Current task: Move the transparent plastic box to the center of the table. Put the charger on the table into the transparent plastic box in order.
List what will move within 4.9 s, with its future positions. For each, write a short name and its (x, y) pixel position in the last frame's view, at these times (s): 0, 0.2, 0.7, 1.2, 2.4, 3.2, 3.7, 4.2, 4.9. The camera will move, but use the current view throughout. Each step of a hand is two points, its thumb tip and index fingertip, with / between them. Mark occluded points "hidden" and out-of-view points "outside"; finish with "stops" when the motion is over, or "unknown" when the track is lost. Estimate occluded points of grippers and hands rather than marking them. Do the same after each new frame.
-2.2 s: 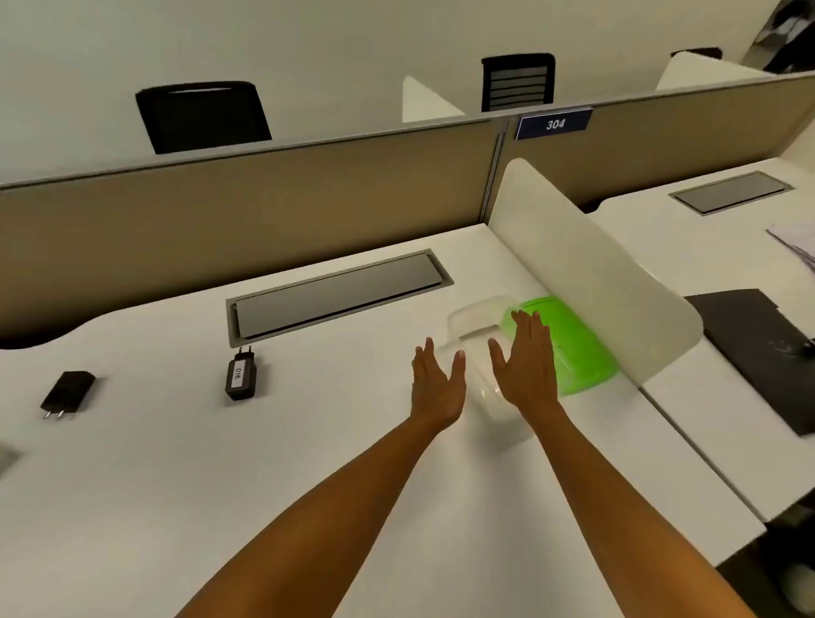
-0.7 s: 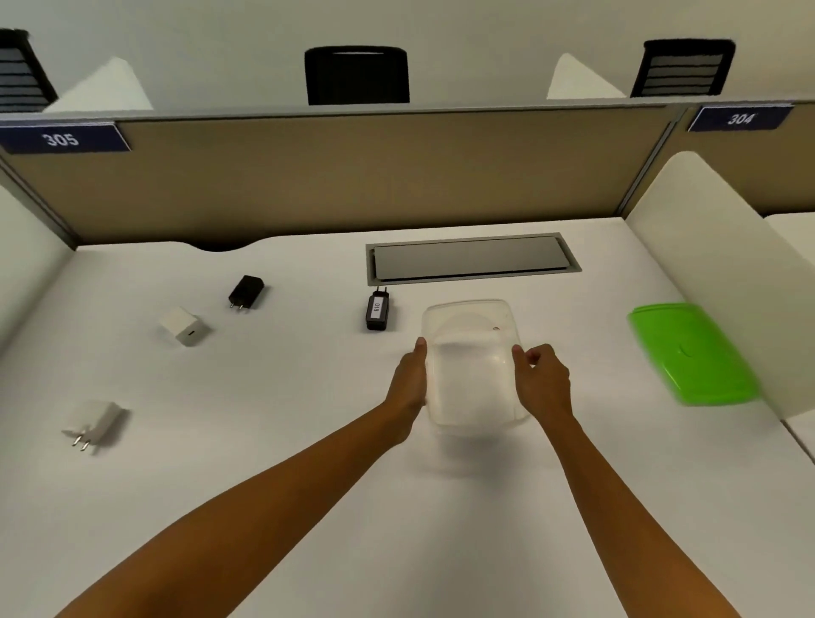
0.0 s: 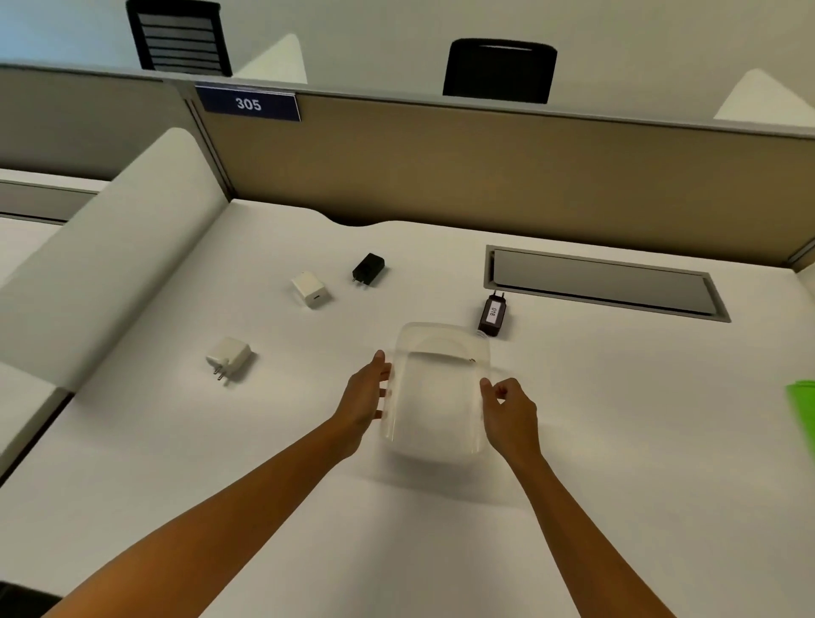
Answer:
black charger with white label: (493, 313) (493, 313) (493, 313) (491, 309) (421, 439) (429, 448) stops
small black charger: (368, 269) (368, 269) (368, 269) (368, 269) (368, 269) (368, 269) (366, 270) (376, 280) (434, 351)
left hand: (377, 354)/(398, 367) (377, 354)/(395, 367) (354, 382)/(351, 363) (356, 383)/(352, 360) (357, 384)/(352, 362) (344, 375)/(333, 352) (333, 356)/(320, 332) (333, 353)/(322, 328) (329, 359)/(320, 335)
right hand: (486, 380)/(489, 395) (488, 380)/(491, 397) (503, 322)/(514, 325) (476, 314)/(508, 302) (419, 444)/(415, 421) (411, 313)/(408, 312) (380, 280)/(369, 254) (386, 284)/(373, 267) (432, 368)/(431, 338)

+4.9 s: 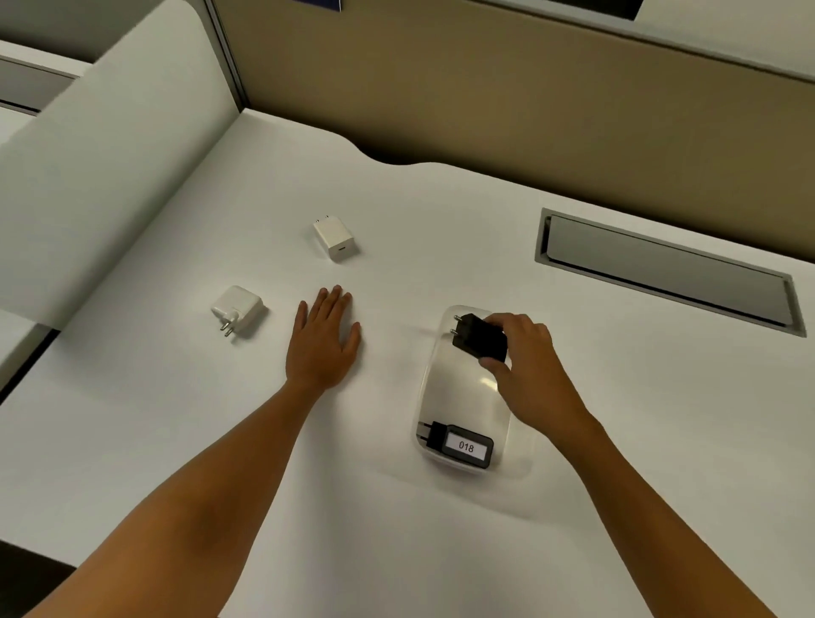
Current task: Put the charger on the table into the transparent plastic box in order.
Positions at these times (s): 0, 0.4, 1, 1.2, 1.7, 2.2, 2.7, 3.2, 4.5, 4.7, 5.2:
small black charger: (480, 338) (467, 400) (464, 411) stops
large white charger: (237, 308) (237, 308) (237, 308) (237, 308) (237, 308) (238, 309) (273, 317) (442, 322) (479, 378) stops
left hand: (353, 326)/(343, 296) (333, 365)/(327, 331) (328, 372)/(323, 337) (324, 378)/(320, 342) (253, 389)/(228, 363) (257, 384)/(230, 359) (262, 384)/(234, 357) (363, 365)/(333, 325) (386, 353)/(365, 313) (384, 354)/(364, 312) (326, 320)/(303, 288)
right hand: (480, 361)/(482, 325) (476, 417)/(474, 385) (485, 404)/(473, 391) (477, 370)/(471, 365) (353, 316)/(349, 313) (267, 310)/(221, 287) (276, 330)/(267, 299) (430, 354)/(442, 307) (506, 383)/(486, 352) (512, 352)/(489, 337) (434, 270)/(424, 266)

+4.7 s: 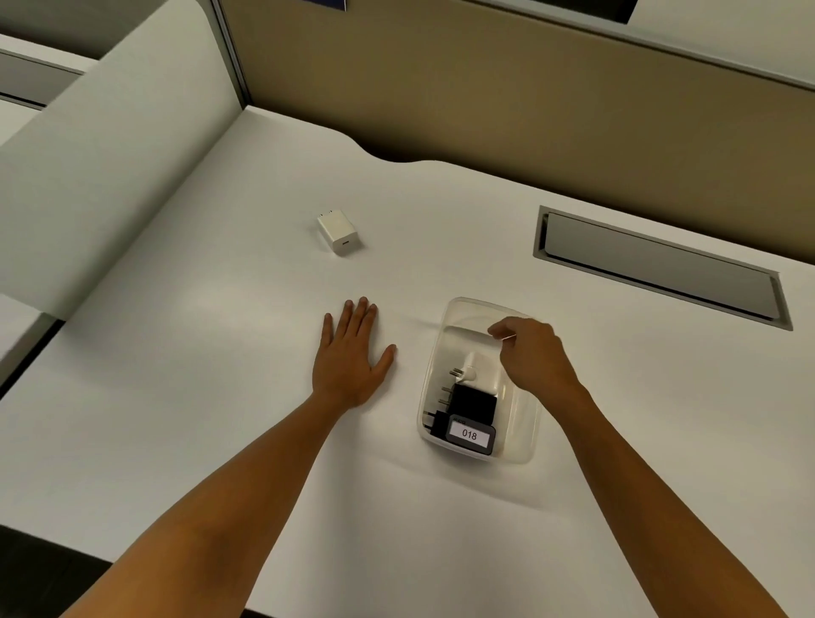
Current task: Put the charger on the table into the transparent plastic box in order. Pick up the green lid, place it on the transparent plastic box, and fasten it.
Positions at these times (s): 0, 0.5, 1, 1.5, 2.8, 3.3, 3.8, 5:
small white charger: (337, 231) (337, 231) (337, 230) (339, 232) (490, 337) stops
left hand: (389, 345)/(369, 305) (332, 312)/(308, 281) (330, 312)/(306, 281) (332, 311)/(307, 281) (394, 346)/(361, 306) (395, 345)/(362, 306) (395, 346)/(363, 307) (625, 344)/(618, 315)
right hand: (514, 342)/(492, 328) (439, 263)/(429, 259) (334, 243)/(355, 219) (330, 243)/(353, 229) (486, 351)/(497, 315) (492, 356)/(496, 321) (519, 357)/(498, 332) (771, 477)/(769, 460)

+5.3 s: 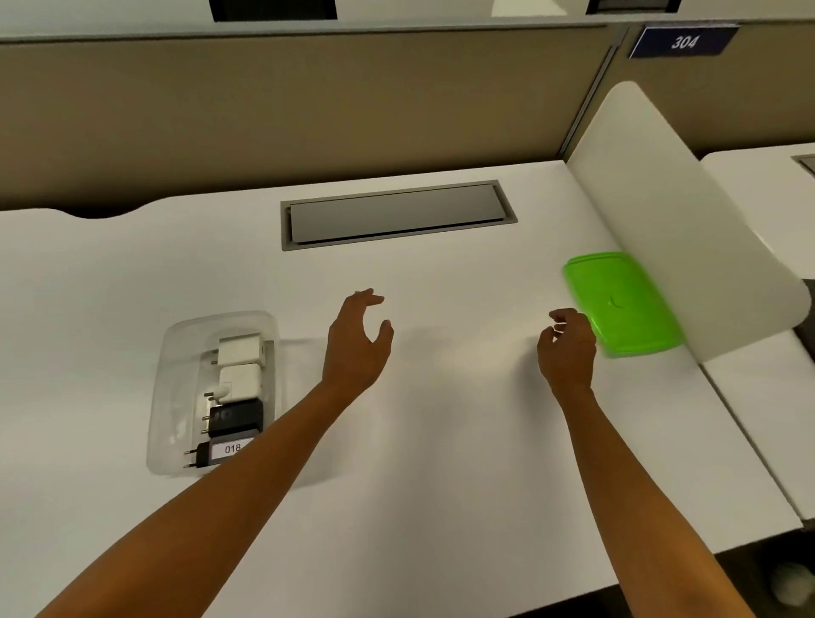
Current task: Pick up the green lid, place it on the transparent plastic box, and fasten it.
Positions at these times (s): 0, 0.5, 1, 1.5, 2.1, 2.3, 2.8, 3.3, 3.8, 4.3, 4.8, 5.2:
transparent plastic box: (214, 392) (214, 392) (214, 392) (214, 392) (214, 392) (214, 392) (214, 392) (214, 392) (214, 392) (222, 396) (226, 393) (236, 391)
green plastic lid: (621, 303) (612, 309) (556, 321) (398, 272) (283, 345) (269, 360) (271, 368) (272, 369) (275, 370) (276, 370) (277, 372) (281, 380)
left hand: (387, 321)/(379, 298) (382, 331)/(381, 309) (374, 337)/(378, 321) (317, 327)/(308, 303) (191, 384)/(167, 359) (172, 399)/(146, 376) (151, 410)/(145, 383) (140, 415)/(145, 407) (140, 425)/(162, 463) (161, 444)/(168, 469) (155, 395)/(154, 429) (165, 314)/(168, 353)
right hand: (555, 331)/(555, 316) (559, 322)/(580, 304) (524, 323)/(523, 308) (418, 266)/(424, 255) (287, 364)/(286, 335) (271, 385)/(270, 351) (259, 398)/(273, 357) (260, 400)/(276, 375) (260, 407)/(286, 395) (262, 413)/(283, 420) (265, 361)/(288, 368) (263, 302)/(275, 328)

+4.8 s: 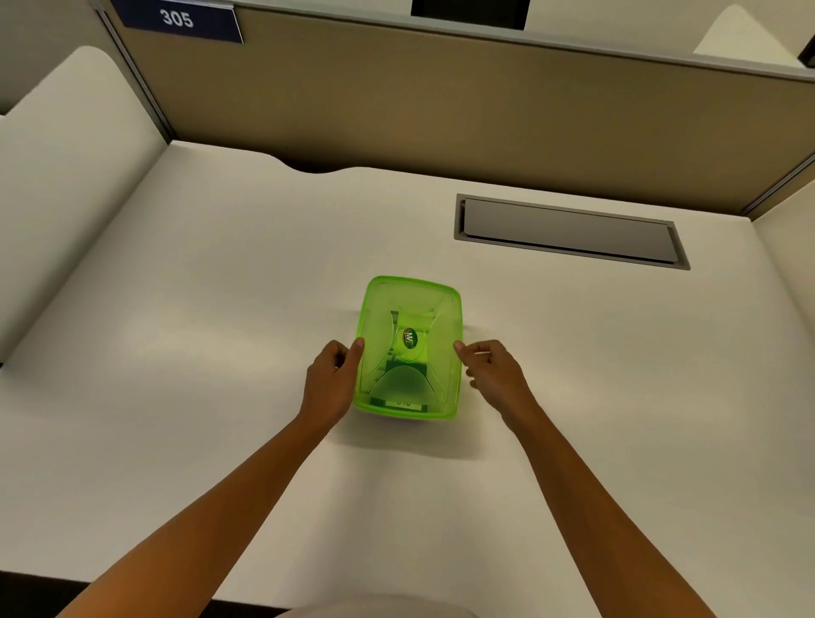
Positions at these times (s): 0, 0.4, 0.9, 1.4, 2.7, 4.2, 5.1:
transparent plastic box: (409, 353) (408, 353) (407, 354) (406, 355) (433, 336) (436, 328) (452, 279)
green plastic lid: (409, 347) (408, 348) (406, 350) (406, 351) (433, 328) (436, 322) (452, 268)
left hand: (359, 337)/(350, 365) (376, 270)/(367, 304) (378, 268)/(366, 302) (375, 271)/(365, 302) (363, 274)/(365, 314) (376, 281)/(374, 304) (392, 248)/(401, 248)
right hand: (457, 336)/(466, 348) (457, 283)/(457, 308) (456, 283)/(460, 314) (456, 283)/(462, 311) (512, 324)/(503, 348) (513, 316)/(498, 340) (519, 280)/(510, 272)

